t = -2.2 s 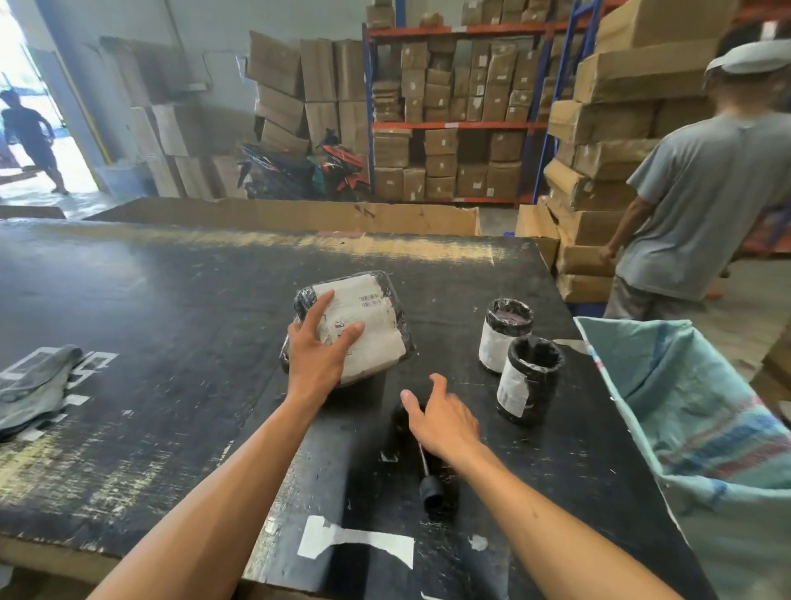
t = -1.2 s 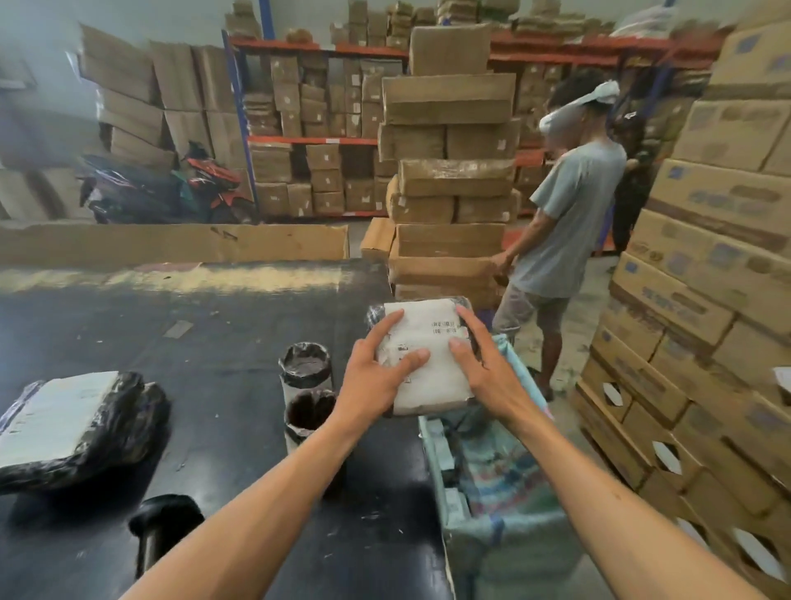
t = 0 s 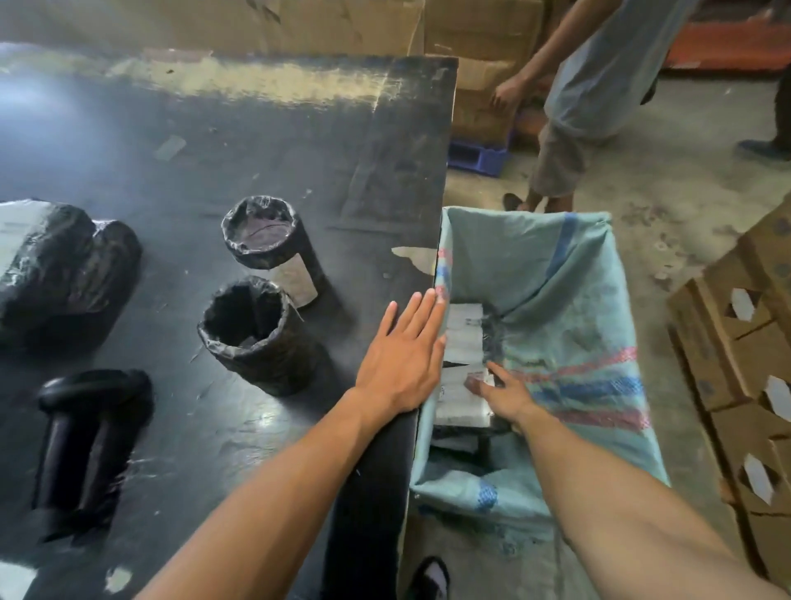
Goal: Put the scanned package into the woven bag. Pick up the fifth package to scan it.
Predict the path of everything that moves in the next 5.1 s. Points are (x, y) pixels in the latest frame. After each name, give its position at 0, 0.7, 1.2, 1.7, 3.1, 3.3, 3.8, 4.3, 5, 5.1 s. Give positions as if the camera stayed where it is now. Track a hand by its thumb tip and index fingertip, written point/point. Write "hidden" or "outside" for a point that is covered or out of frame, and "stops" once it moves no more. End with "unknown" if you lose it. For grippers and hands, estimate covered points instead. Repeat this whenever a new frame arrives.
black-wrapped flat package with white label: (465, 398) (455, 411) (463, 416) stops
black-wrapped flat package with white label: (31, 260) (31, 260) (31, 260) (31, 260) (66, 248) (66, 256) (60, 254) (22, 272) (15, 274) (21, 273)
black handheld barcode scanner: (72, 439) (72, 439) (72, 439) (72, 439) (79, 453) (81, 454) (7, 395) outside outside outside
left hand: (439, 333)/(437, 293) (439, 336)/(435, 295) (438, 336)/(436, 296) (447, 329)/(437, 294) outside outside outside outside outside outside
right hand: (462, 381)/(483, 364) (465, 400)/(481, 389) (474, 382)/(483, 382) (514, 353)/(524, 347) (11, 392)/(118, 368) (14, 395)/(122, 372) outside/(36, 331) outside outside outside

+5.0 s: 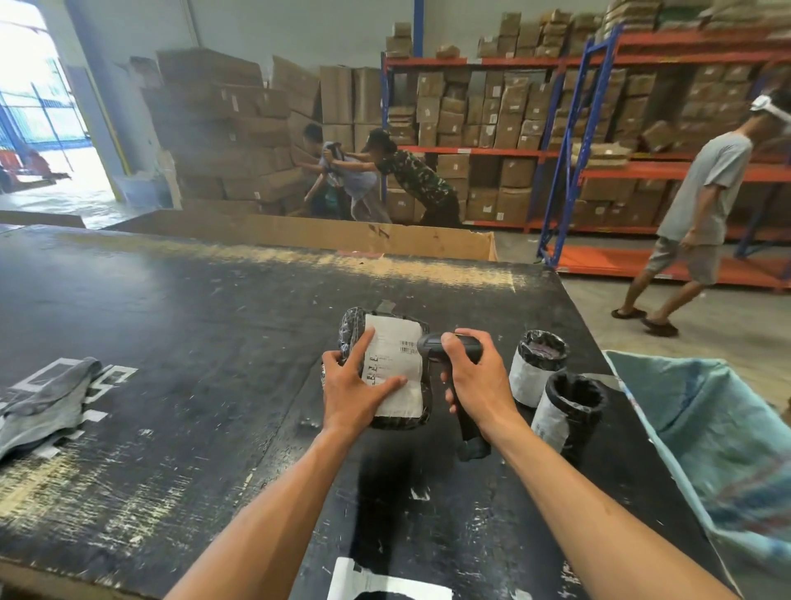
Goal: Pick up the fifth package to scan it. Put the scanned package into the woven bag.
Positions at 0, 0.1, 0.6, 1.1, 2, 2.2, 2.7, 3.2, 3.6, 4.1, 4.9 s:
black-wrapped flat package with white label: (387, 367) (389, 367) (393, 369) (362, 364) (405, 360) (491, 351) (727, 357) (747, 442) (682, 451) (640, 433) (640, 439)
black handheld barcode scanner: (460, 387) (463, 387) (471, 391) (465, 444) (434, 475) stops
left hand: (403, 379)/(371, 328) (406, 378)/(374, 328) (412, 382)/(384, 335) (378, 369)/(340, 333) (420, 364)/(377, 327) (482, 336)/(456, 313) (683, 319)/(660, 308) (680, 436)/(651, 409) (673, 438)/(647, 410) (665, 435)/(639, 406) (663, 437)/(639, 407)
right hand: (446, 334)/(451, 332) (449, 333)/(454, 331) (457, 334)/(460, 333) (427, 400)/(446, 388) (467, 354)/(478, 332) (515, 341)/(520, 310) (712, 361)/(731, 329) (730, 441)/(735, 417) (669, 454)/(670, 438) (625, 439)/(632, 425) (624, 449)/(628, 432)

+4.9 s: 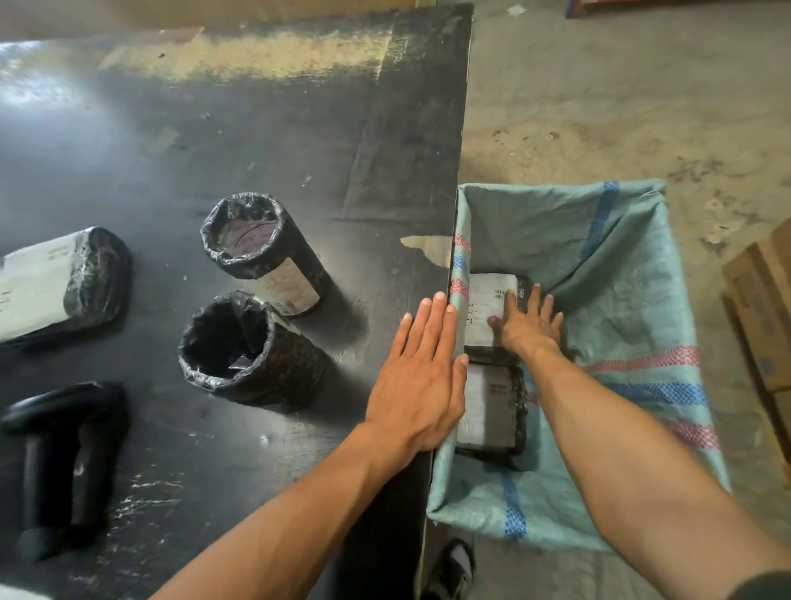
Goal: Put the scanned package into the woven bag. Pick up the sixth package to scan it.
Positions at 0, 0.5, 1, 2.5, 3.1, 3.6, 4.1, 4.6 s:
black-wrapped flat package with white label: (52, 287) (52, 287) (52, 287) (46, 290) outside outside outside outside
black handheld barcode scanner: (52, 460) (52, 460) (52, 460) (50, 475) outside outside outside (86, 428)
left hand: (459, 352)/(446, 301) (461, 354)/(446, 300) (467, 344)/(452, 315) (22, 298)/(18, 253) outside outside outside outside
right hand: (492, 316)/(511, 290) (508, 348)/(531, 324) (528, 314)/(565, 304) outside/(54, 394) outside outside outside (21, 344)/(108, 332)

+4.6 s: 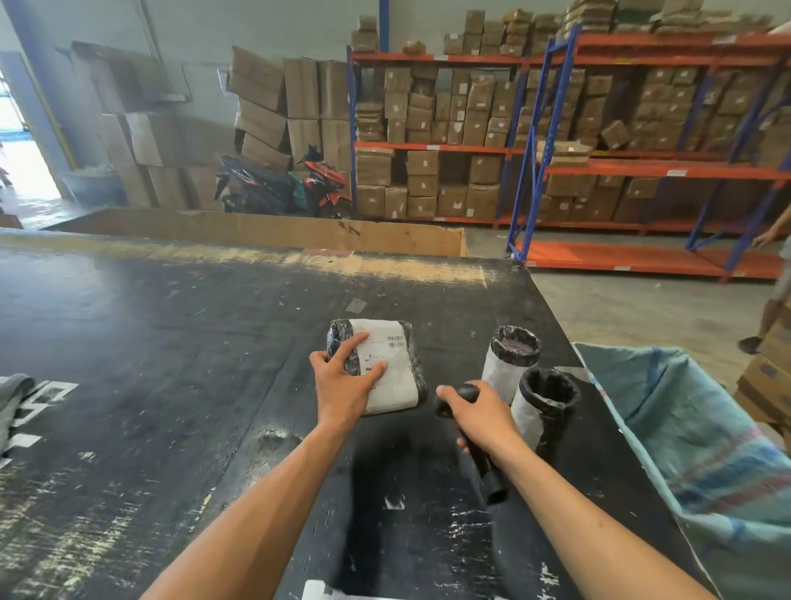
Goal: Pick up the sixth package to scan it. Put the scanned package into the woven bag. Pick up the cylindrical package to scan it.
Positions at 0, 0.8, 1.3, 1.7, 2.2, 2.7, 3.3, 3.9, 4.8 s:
black-wrapped flat package with white label: (377, 365) (450, 329) (695, 335) (740, 427) (650, 491) (632, 500) (641, 505) (680, 493) (680, 493)
black handheld barcode scanner: (475, 439) (478, 463) stops
black cylindrical package with hollow top: (543, 409) (543, 409) (543, 409) (543, 409) (543, 409) (543, 409) (543, 409) (543, 409) (445, 359)
left hand: (386, 364)/(371, 336) (446, 328)/(423, 300) (652, 321)/(638, 304) (659, 405)/(624, 384) (639, 433)/(616, 405) (637, 434)/(614, 407) (638, 435)/(615, 409) (617, 404)/(610, 372) (449, 346)/(443, 325)
right hand: (438, 384)/(457, 389) (505, 314)/(514, 299) (678, 320)/(692, 285) (728, 416)/(731, 393) (637, 483)/(634, 464) (625, 485)/(634, 473) (629, 478)/(636, 467) (670, 438)/(684, 433) (528, 415)/(537, 397)

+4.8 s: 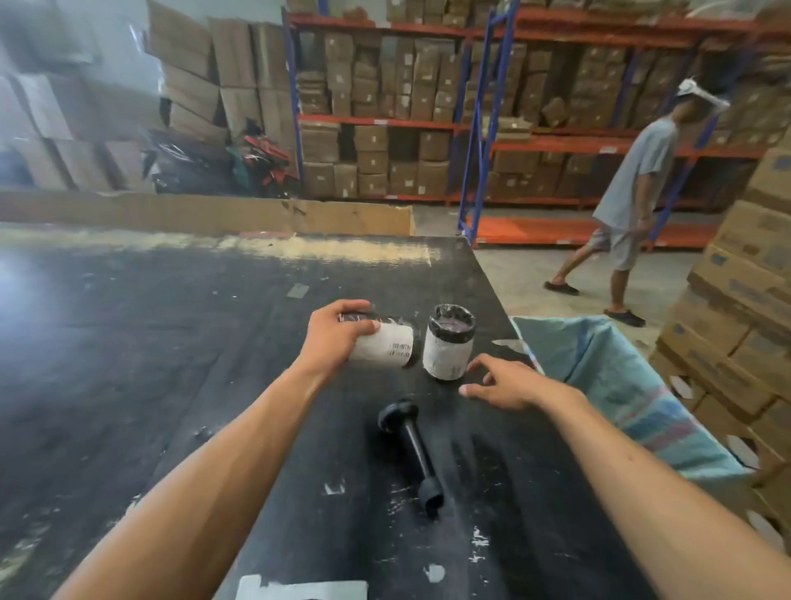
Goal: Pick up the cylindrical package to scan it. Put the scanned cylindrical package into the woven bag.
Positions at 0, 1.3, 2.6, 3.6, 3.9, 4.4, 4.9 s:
black handheld barcode scanner: (414, 449) (394, 364) (437, 413) (470, 417) stops
black cylindrical package with hollow top: (377, 341) (303, 327) (325, 339) (495, 305) (584, 313) (610, 363) (576, 399)
left hand: (379, 328)/(372, 307) (301, 343)/(290, 303) (320, 353)/(310, 315) (486, 311)/(475, 285) (553, 303)/(567, 302) (558, 357)/(533, 342) (548, 366)/(525, 344)
right hand: (459, 389)/(468, 371) (365, 321)/(383, 311) (407, 371)/(428, 369) (507, 325)/(525, 302) (572, 307)/(618, 307) (604, 358)/(615, 335) (571, 395)/(574, 383)

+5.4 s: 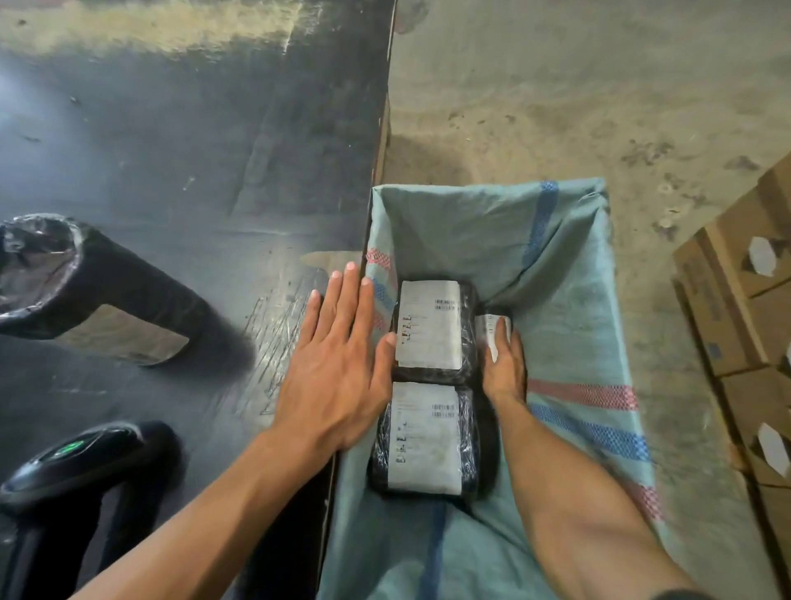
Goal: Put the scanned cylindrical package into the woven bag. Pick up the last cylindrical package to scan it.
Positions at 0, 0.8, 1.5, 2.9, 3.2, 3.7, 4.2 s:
black handheld barcode scanner: (56, 507) (56, 507) (56, 507) outside outside outside outside
black cylindrical package with hollow top: (493, 339) (493, 343) (457, 407) hidden hidden hidden hidden
black cylindrical package with purplish top: (93, 291) (93, 291) (93, 291) outside outside outside outside
left hand: (389, 331)/(361, 271) (388, 333)/(363, 277) (346, 371)/(324, 333) outside outside outside outside
right hand: (482, 340)/(500, 320) (487, 355)/(511, 332) (462, 399)/(492, 385) outside outside outside outside

